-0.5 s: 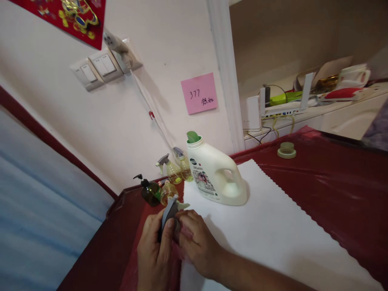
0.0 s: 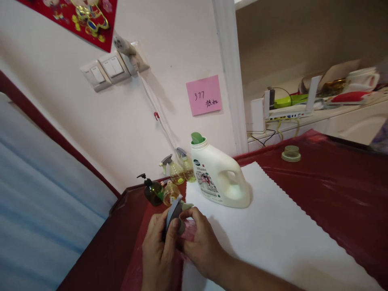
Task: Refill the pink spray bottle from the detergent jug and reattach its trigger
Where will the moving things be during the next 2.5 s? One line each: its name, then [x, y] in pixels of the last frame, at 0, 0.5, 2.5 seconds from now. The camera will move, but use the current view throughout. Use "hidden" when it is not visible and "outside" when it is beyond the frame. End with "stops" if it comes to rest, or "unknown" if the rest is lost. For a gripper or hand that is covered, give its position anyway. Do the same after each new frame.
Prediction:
pink spray bottle: [186, 237] hidden [184, 246]

